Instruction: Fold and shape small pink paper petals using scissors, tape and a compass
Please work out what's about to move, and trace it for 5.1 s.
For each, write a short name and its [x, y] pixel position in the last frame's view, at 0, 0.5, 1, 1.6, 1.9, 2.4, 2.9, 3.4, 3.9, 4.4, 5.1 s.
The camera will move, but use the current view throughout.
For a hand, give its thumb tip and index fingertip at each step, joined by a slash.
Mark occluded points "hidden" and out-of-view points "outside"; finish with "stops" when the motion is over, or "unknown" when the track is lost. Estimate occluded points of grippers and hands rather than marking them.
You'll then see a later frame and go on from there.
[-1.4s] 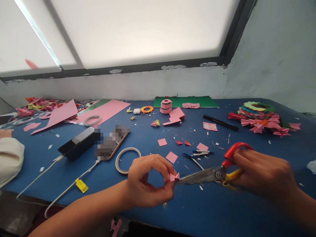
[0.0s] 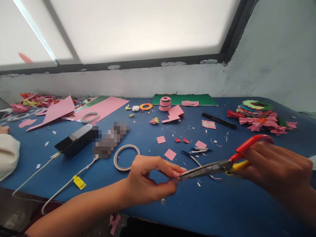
red and yellow scissors: [231, 165] [230, 164] [229, 163] [229, 163] [228, 163] [226, 140] [225, 140] [239, 137] stops
folded pink paper petal: [178, 176] [179, 175] [179, 175] [180, 174] [180, 173] [181, 172] [175, 154] [185, 153] [201, 155] [200, 160] [204, 169]
blue and white drawing compass: [194, 155] [194, 155] [194, 155] [194, 155] [194, 155] [194, 155] [194, 155] [199, 151] [292, 133] [284, 165] [297, 169]
left hand: [178, 180]/[181, 182] [179, 179]/[182, 183] [179, 180]/[182, 181] [179, 180]/[179, 180] [179, 179]/[181, 178] [182, 177]/[183, 172] [176, 157]/[177, 151] [187, 156]/[189, 152] [202, 153]/[204, 153] [200, 153]/[204, 155] [202, 162]/[208, 162]
right hand: [228, 157]/[239, 155] [229, 154]/[238, 154] [227, 154]/[237, 154] [225, 155]/[236, 154] [225, 154]/[237, 154] [220, 144]/[236, 147] [221, 140]/[226, 138] [206, 165]/[212, 167] [233, 148]/[235, 155] [222, 161]/[225, 170] [221, 168]/[231, 177]

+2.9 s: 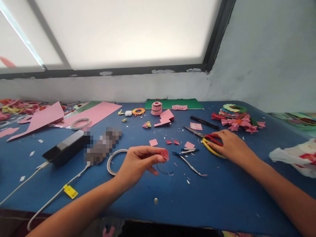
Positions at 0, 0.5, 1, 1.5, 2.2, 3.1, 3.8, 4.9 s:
red and yellow scissors: [207, 140] [214, 141] stops
folded pink paper petal: [164, 155] [172, 153] [186, 154] [185, 158] [187, 166] [184, 169] [185, 170] [184, 167]
blue and white drawing compass: [185, 157] [188, 152] [250, 131] [243, 156] [247, 157] [239, 170] [236, 163] [229, 145]
left hand: [165, 158]/[166, 152] [174, 156]/[176, 153] [186, 152]/[188, 152] [184, 153]/[188, 154] [186, 160]/[191, 160] [186, 163]/[188, 163] [187, 165]/[189, 166] [185, 163]/[188, 161]
right hand: [206, 141]/[210, 138] [194, 164]/[198, 165] [208, 146]/[210, 152] [202, 158]/[203, 165] [201, 164]/[206, 170] [199, 166]/[200, 176] [200, 166]/[203, 177] [199, 155]/[201, 163]

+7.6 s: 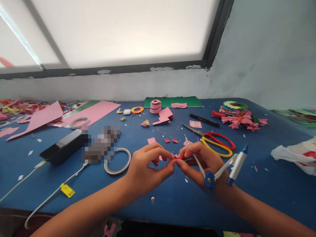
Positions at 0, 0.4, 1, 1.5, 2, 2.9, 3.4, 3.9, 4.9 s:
folded pink paper petal: [176, 159] [175, 159] [175, 158] [176, 158] [176, 161] [178, 168] [177, 169] [177, 166] [178, 159]
blue and white drawing compass: [215, 175] [212, 181] [216, 167] [214, 165] [221, 180] [213, 178] [209, 183] [202, 192] [218, 178]
left hand: [175, 160]/[174, 160] [173, 160]/[174, 163] [161, 144]/[164, 143] [177, 159]/[179, 156] [178, 165]/[178, 160] [176, 170]/[180, 170] [178, 172]/[179, 174] [178, 171]/[178, 171] [179, 166]/[179, 158]
right hand: [178, 162]/[186, 159] [176, 165]/[181, 164] [179, 160]/[187, 156] [179, 160]/[186, 155] [182, 163]/[193, 162] [179, 169]/[187, 164] [179, 170]/[184, 166] [181, 170]/[184, 175] [183, 161]/[197, 159]

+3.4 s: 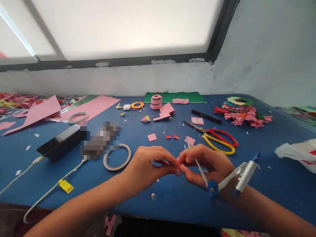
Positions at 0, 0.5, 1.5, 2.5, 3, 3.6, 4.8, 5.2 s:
folded pink paper petal: [178, 167] [180, 164] [182, 157] [177, 155] [172, 152] [142, 146] stops
blue and white drawing compass: [218, 184] [209, 194] [229, 179] [211, 173] [223, 162] [199, 148] [149, 183] [149, 183]
white tape roll: [117, 157] [117, 157] [117, 157] [117, 157] [117, 157] [117, 160] [145, 166] [147, 168]
left hand: [180, 170]/[182, 172] [180, 168]/[180, 169] [181, 164]/[182, 155] [180, 156]/[178, 153] [175, 156]/[172, 148] [120, 174]/[132, 146] [147, 144]/[145, 143] [153, 146]/[144, 144]
right hand: [181, 168]/[187, 164] [183, 168]/[187, 173] [186, 158]/[201, 157] [179, 158]/[190, 154] [189, 145]/[194, 148] [199, 147]/[202, 154] [165, 168]/[163, 158] [158, 161]/[157, 167]

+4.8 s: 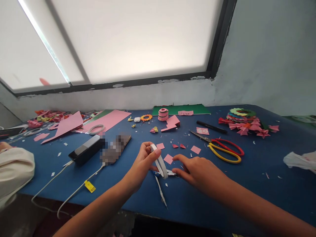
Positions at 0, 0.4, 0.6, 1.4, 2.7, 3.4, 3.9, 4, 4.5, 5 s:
red and yellow scissors: [219, 146] [219, 146] [219, 146] [219, 146] [219, 146] [219, 146] [219, 146] [217, 144] [214, 138] [210, 152]
white tape roll: [159, 161] [161, 161] [160, 160] [158, 156] [167, 152] [173, 165] [169, 168] [168, 166] [160, 165] [155, 162]
left hand: [159, 148]/[157, 148] [163, 150]/[156, 149] [161, 147]/[158, 150] [151, 141]/[161, 153] [153, 145]/[161, 147] [169, 164]/[172, 168] [168, 162]/[170, 159] [168, 163]/[171, 157] [165, 160]/[165, 162] [170, 155]/[168, 146]
right hand: [174, 170]/[172, 162] [168, 160]/[167, 166] [170, 161]/[169, 167] [180, 157]/[181, 164] [174, 159]/[168, 159] [174, 167]/[170, 164] [198, 152]/[199, 148] [211, 146]/[218, 147] [214, 145]/[217, 137] [208, 157]/[213, 149]

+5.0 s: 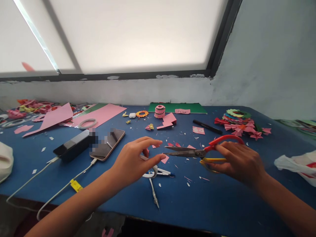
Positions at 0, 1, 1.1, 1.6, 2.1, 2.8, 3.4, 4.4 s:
red and yellow scissors: [207, 153] [205, 155] [205, 156] [206, 155] [214, 175] [214, 177] [216, 179] [219, 186]
white tape roll: [148, 167] [128, 152] [129, 152] [139, 154] [153, 160] [157, 166] [159, 168] [157, 172]
left hand: [165, 156]/[163, 145] [139, 141]/[138, 139] [141, 140]/[139, 136] [146, 142]/[143, 144] [161, 161]/[166, 155] [165, 167]/[170, 163] [165, 171]/[170, 165] [171, 178]/[172, 173]
right hand: [204, 158]/[210, 150] [202, 161]/[209, 150] [203, 161]/[209, 150] [204, 162]/[210, 150] [217, 180]/[210, 180] [218, 183]/[211, 183] [217, 185]/[214, 187] [221, 195]/[215, 194]

